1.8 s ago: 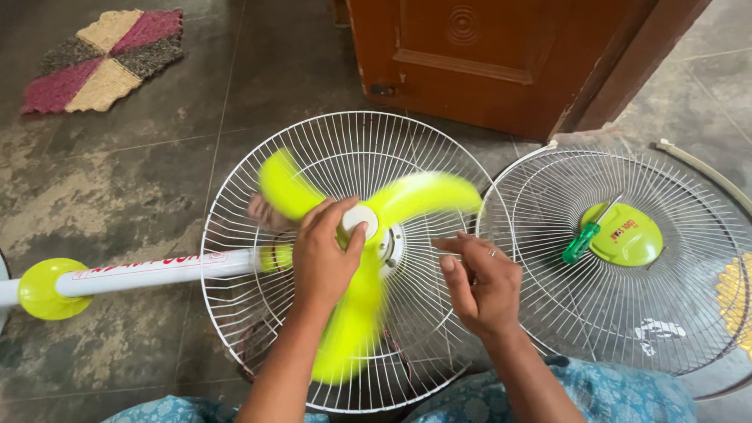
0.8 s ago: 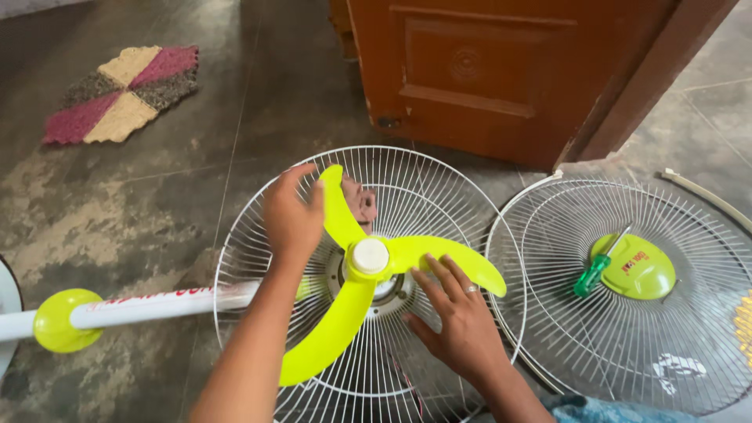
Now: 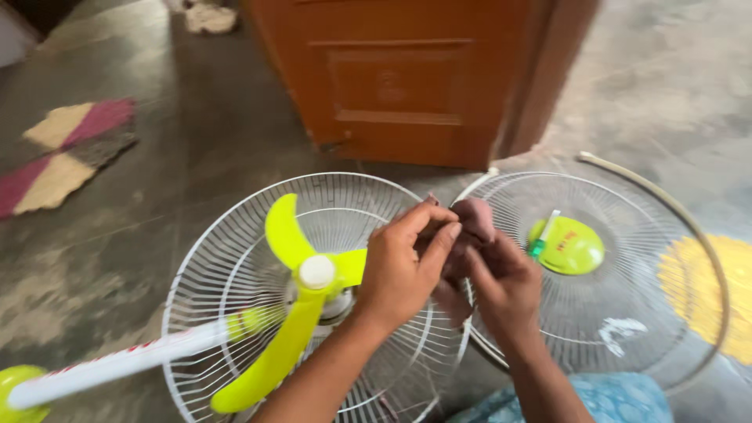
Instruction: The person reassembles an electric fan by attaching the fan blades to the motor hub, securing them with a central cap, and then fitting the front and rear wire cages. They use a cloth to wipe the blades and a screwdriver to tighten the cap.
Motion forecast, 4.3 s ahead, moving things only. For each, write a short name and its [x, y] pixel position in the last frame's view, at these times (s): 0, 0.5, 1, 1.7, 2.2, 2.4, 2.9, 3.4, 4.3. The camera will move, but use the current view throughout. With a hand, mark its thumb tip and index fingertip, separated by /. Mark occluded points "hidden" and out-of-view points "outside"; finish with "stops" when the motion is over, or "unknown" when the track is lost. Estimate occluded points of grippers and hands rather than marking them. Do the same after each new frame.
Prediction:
lime green three-blade fan propeller: [317, 277] [348, 282] [325, 276] [317, 279] [322, 276] [321, 277] [316, 280] [323, 280] [325, 280]
white round blade cap: [316, 271] [340, 277] [317, 271] [316, 270] [319, 270] [318, 269] [317, 273] stops
brownish pink cloth: [465, 241] [538, 234] stops
left hand: [454, 225]/[451, 219] [333, 256]/[337, 238] [323, 283]/[308, 245] [322, 287]/[311, 241] [323, 287]/[314, 241] [322, 287]/[315, 242] [322, 289]/[314, 246] [322, 291]/[316, 249] [317, 290]/[322, 249]
right hand: [467, 248]/[465, 228] [493, 249]/[504, 218] [410, 275]/[411, 257] [388, 292]/[396, 248] [378, 300]/[404, 246] [363, 268]/[378, 217] [385, 264]/[392, 228] [376, 273]/[391, 226] [389, 299]/[401, 320]

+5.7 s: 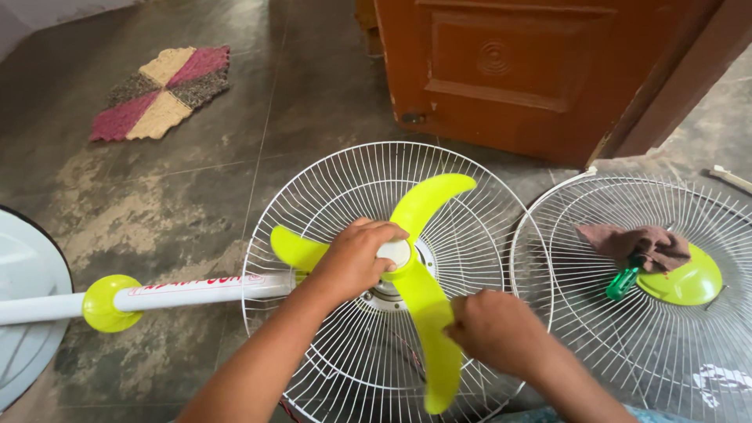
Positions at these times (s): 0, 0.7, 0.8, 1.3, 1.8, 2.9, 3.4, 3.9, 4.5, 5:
lime green three-blade fan propeller: [399, 258] [404, 261] [403, 265] [410, 269] [413, 270] [414, 272] [412, 280] [403, 262] [398, 270] [393, 274]
white round blade cap: [394, 253] [397, 248] [398, 252] [403, 256] [405, 258] [413, 258] [407, 255] [401, 252] [394, 265] [391, 259]
left hand: [392, 266]/[404, 236] [404, 255]/[391, 235] [406, 257]/[395, 234] [412, 247]/[400, 235] [400, 236]/[380, 239] [418, 258]/[410, 236] [419, 254]/[400, 240] [384, 264]/[365, 234] [369, 278]/[370, 261] [365, 265]/[373, 247]
right hand: [446, 331]/[461, 327] [406, 285]/[430, 297] [407, 288]/[429, 299] [411, 288]/[430, 299] [413, 293]/[429, 301] [419, 290]/[430, 299] [417, 290]/[428, 303] [418, 287]/[438, 280] [367, 257]/[403, 240] [375, 251]/[401, 242]

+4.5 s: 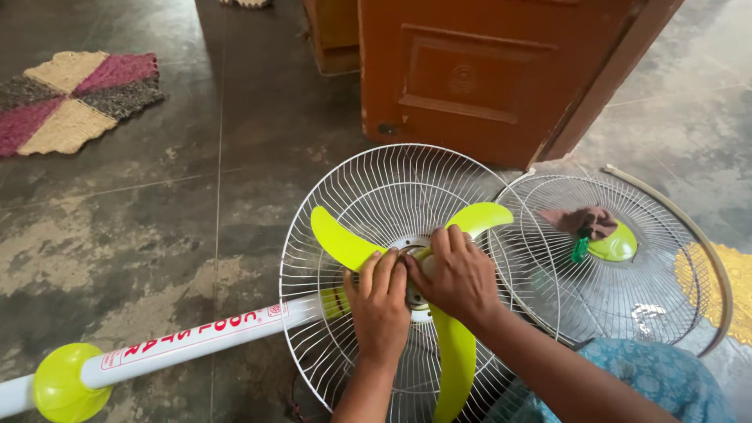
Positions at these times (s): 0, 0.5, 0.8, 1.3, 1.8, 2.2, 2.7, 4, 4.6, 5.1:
lime green three-blade fan propeller: [432, 268] [424, 272] [425, 266] [424, 266] [473, 265] [470, 269] [415, 261] [427, 267] stops
white round blade cap: [430, 263] [423, 259] [425, 252] [423, 253] [446, 253] [465, 254] [430, 252] stops
brownish pink cloth: [583, 222] [583, 222] [583, 222] [583, 222] [600, 231] [601, 169] [439, 259] [424, 248] [397, 298] [544, 218]
left hand: [400, 280]/[399, 263] [392, 268]/[397, 250] [389, 269]/[396, 248] [385, 272]/[392, 248] [480, 238]/[473, 216] [465, 245]/[459, 224] [396, 289]/[374, 269] [325, 256]/[324, 250] [341, 252]/[342, 251] [407, 304]/[368, 269]
right hand: [405, 259]/[433, 240] [407, 253]/[429, 243] [410, 254]/[425, 237] [412, 263]/[430, 241] [591, 234]/[599, 218] [595, 212]/[605, 186] [449, 284]/[449, 238] [403, 278]/[399, 264] [368, 360]/[355, 312] [567, 220]/[553, 211]

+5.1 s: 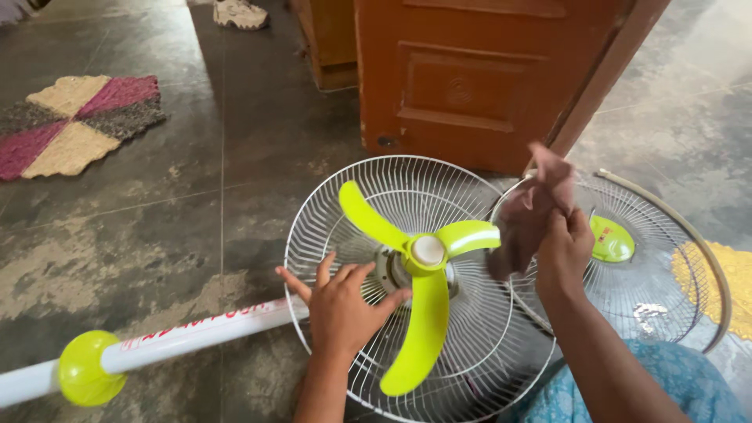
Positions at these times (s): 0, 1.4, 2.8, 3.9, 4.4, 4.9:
brownish pink cloth: [531, 211] [412, 261] [349, 245] [366, 268] [476, 251] [397, 239]
left hand: [406, 295]/[367, 264] [357, 280]/[352, 270] [317, 244]/[300, 230] [340, 245]/[319, 234] [358, 256]/[335, 243] [388, 287]/[371, 255]
right hand: [552, 212]/[539, 204] [390, 336]/[368, 285] [336, 298]/[323, 266] [365, 320]/[356, 306] [512, 212]/[501, 207] [398, 274]/[382, 264]

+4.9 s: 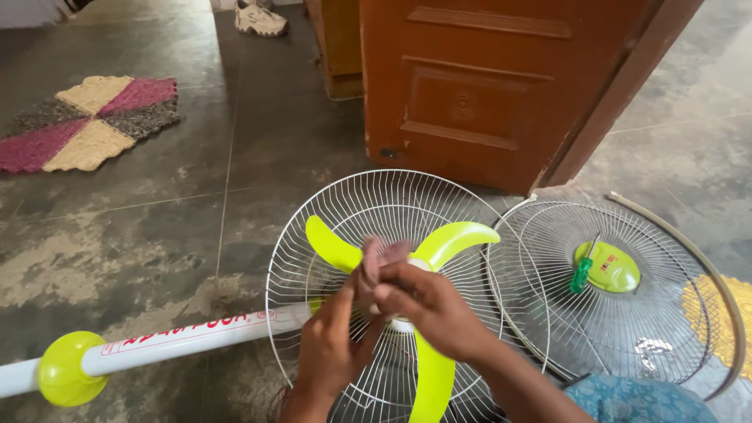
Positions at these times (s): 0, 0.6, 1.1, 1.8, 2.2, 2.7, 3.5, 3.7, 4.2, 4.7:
lime green three-blade fan propeller: [421, 268] [410, 269] [400, 271] [399, 269] [400, 268] [387, 252] stops
brownish pink cloth: [381, 261] [368, 259] [320, 232] [333, 251] [327, 286] [365, 313] [737, 283] outside [694, 311] [732, 315]
left hand: [374, 308]/[358, 274] [416, 294]/[386, 266] [362, 233]/[312, 222] [341, 261]/[335, 260] [298, 293]/[295, 287] [342, 288]/[339, 280] outside [730, 262]/[693, 257] [619, 268]/[613, 264] [606, 266]/[603, 264]
right hand: [385, 295]/[370, 283] [394, 303]/[397, 246] [397, 299]/[394, 251] [394, 296]/[392, 251] [389, 302]/[398, 245] [491, 351]/[511, 285] outside outside [750, 319]/[737, 308] outside

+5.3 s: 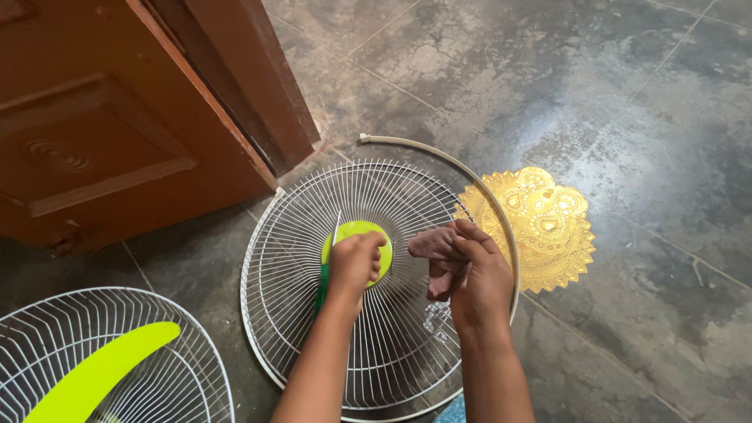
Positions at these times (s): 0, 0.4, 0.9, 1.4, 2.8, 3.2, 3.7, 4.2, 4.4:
brownish pink cloth: [439, 257] [438, 256] [439, 256] [432, 260] [468, 236] [401, 249] [308, 255] [341, 275] [345, 271]
green-handled screwdriver: [325, 273] [325, 273] [325, 273] [325, 279] hidden [490, 290] stops
left hand: [381, 239]/[382, 245] [387, 244]/[384, 244] [395, 253]/[389, 247] [318, 263]/[319, 260] [473, 251]/[470, 261] [328, 261]/[355, 250] [276, 272]/[318, 241] [305, 284]/[338, 257] [306, 286]/[345, 260]
right hand: [464, 239]/[461, 224] [462, 239]/[458, 224] [465, 239]/[458, 223] [457, 240]/[449, 225] [483, 230]/[492, 207] [419, 237]/[417, 226] [293, 290]/[298, 255] [331, 291]/[339, 245] [344, 291]/[347, 253]

